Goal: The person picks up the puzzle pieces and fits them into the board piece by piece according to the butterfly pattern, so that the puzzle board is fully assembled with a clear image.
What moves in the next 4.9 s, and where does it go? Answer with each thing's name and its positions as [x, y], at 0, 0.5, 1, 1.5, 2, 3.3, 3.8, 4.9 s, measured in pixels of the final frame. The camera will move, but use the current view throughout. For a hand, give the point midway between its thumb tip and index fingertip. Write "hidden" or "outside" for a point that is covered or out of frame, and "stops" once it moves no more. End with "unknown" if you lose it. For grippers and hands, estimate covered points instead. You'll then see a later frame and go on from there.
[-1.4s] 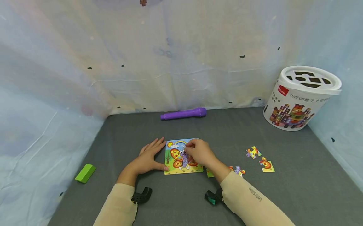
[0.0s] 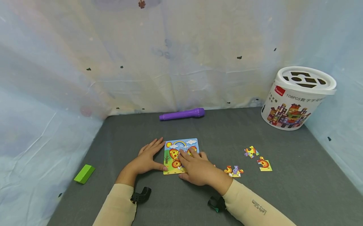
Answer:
puzzle piece with yellow upper wing: [251, 151] [251, 151] [251, 151] [251, 151] [251, 151] [252, 151] [251, 145] [222, 155]
right hand: [175, 167] [177, 159] [193, 153] [221, 148] [253, 134] [251, 150] [253, 146] [224, 154]

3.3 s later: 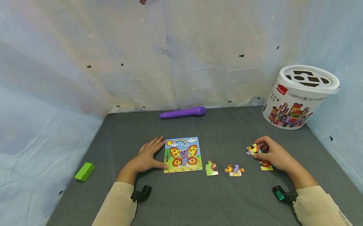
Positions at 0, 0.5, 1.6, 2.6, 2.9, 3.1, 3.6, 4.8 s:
puzzle piece with yellow upper wing: [253, 150] [252, 145] [223, 155] [194, 147] [193, 150] [192, 151] stops
right hand: [252, 149] [254, 146] [225, 153] [197, 145] [194, 149] [193, 149] [193, 151] [188, 159]

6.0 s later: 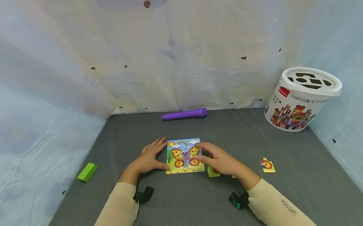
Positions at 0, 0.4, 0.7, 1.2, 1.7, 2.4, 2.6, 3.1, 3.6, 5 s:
green corner puzzle piece: [213, 172] [213, 172] [214, 170] [215, 172] [209, 170] [191, 166] [186, 163] [176, 164] stops
right hand: [194, 152] [211, 147] [210, 163] [212, 169] [204, 165] [186, 160] [183, 158] [174, 159] stops

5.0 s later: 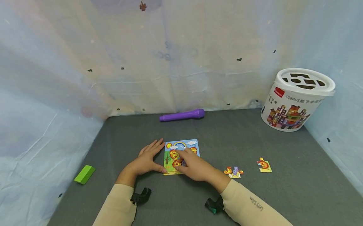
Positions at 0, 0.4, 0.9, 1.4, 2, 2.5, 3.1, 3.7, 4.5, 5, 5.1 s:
right hand: [172, 162] [172, 172] [170, 172] [170, 174] [168, 173] [168, 174] [186, 155] [222, 150] [238, 166] [236, 176] [234, 177]

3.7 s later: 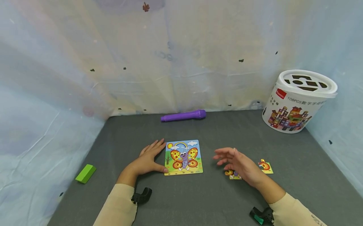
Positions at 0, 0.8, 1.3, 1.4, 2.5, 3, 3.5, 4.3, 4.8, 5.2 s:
puzzle piece with purple lower body: [233, 175] [233, 175] [235, 177] [235, 177] [215, 171] [191, 166] [183, 164] stops
right hand: [223, 151] [240, 167] [237, 177] [235, 178] [215, 170] [193, 166] [183, 161] [176, 178] [175, 179] [188, 169]

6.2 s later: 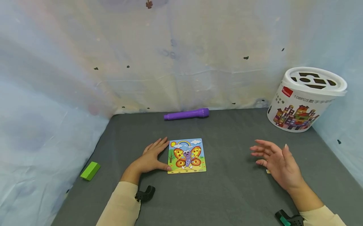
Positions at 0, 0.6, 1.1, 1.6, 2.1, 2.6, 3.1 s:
corner puzzle piece with orange wing: [268, 172] [272, 167] [273, 166] [255, 162] [234, 166] [206, 164] [197, 162]
right hand: [268, 143] [270, 157] [271, 168] [255, 162] [234, 164] [207, 162] [197, 160]

